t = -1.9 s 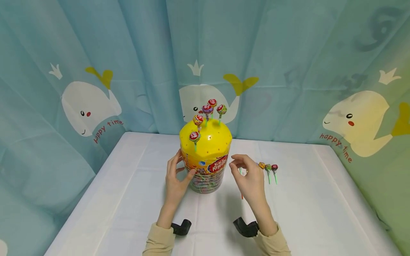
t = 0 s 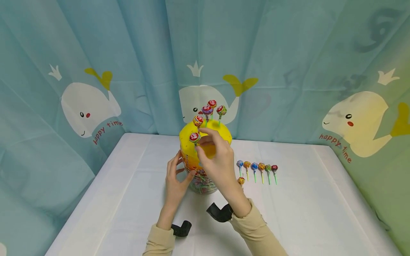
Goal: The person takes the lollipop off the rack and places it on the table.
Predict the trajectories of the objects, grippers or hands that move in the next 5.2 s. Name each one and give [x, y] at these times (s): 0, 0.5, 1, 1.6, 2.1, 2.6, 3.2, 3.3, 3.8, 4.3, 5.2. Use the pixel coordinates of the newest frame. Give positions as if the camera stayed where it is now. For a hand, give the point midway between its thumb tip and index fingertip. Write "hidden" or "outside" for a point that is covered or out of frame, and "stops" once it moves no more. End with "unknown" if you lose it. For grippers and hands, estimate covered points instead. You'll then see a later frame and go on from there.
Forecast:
green lollipop: [195, 138] [195, 137] [201, 133] [221, 141] [232, 152] [238, 162] [245, 167] [246, 168] [249, 174] [250, 180] [249, 182]
right hand: [197, 138] [197, 138] [201, 134] [222, 143] [233, 155] [239, 165] [246, 169] [248, 171] [252, 177] [253, 183] [251, 186]

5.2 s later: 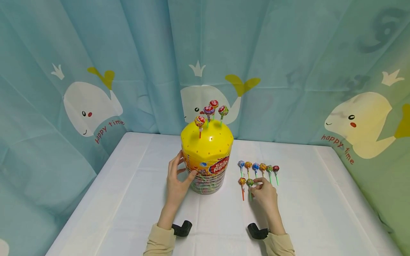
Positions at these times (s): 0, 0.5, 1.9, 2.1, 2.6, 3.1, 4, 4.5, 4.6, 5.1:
green lollipop: [223, 111] [223, 111] [223, 111] [223, 111] [223, 111] [223, 111] [224, 108] [232, 109] [235, 111] [248, 131]
right hand: [252, 186] [255, 183] [240, 155] [237, 145] [228, 125] [224, 117] [224, 112] [232, 114] [235, 117] [248, 137]

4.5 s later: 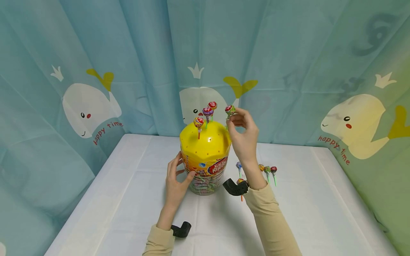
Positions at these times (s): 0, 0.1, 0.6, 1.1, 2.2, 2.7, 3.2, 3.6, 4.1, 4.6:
green lollipop: [230, 110] [233, 112] [246, 132] [254, 149] [253, 169] [257, 176] [257, 183] stops
right hand: [230, 115] [233, 118] [247, 137] [254, 155] [255, 176] [259, 185] [260, 190] [260, 191] [259, 191] [261, 187]

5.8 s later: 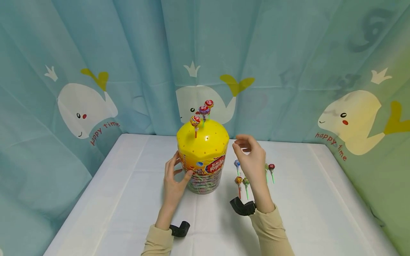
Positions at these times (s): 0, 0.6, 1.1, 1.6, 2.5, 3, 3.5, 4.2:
purple lollipop: [204, 110] [204, 110] [204, 110] [204, 110] [208, 108] [223, 116] [237, 126] [253, 145]
right hand: [235, 141] [220, 123] [207, 116] [204, 115] [208, 114] [223, 121] [236, 132] [252, 150]

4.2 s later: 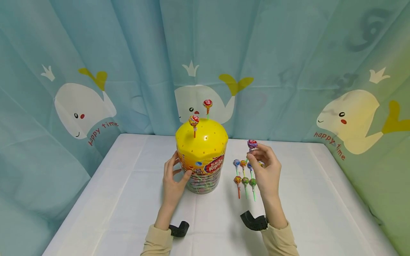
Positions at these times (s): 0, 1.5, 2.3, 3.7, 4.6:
purple lollipop: [252, 144] [270, 168] [265, 181] [262, 183] hidden
right hand: [251, 150] [270, 175] [267, 188] [264, 190] [259, 177]

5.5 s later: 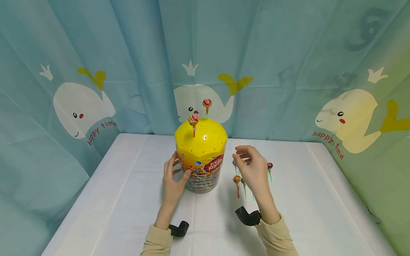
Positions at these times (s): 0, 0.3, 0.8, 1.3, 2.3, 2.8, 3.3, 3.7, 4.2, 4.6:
yellow and red lollipop: [193, 120] [193, 120] [193, 120] [193, 120] [193, 120] [193, 118] [208, 124] [226, 132] [238, 147] [246, 156]
right hand: [235, 152] [228, 141] [212, 130] [198, 123] [192, 123] [192, 120] [207, 127] [225, 136] [237, 151] [245, 160]

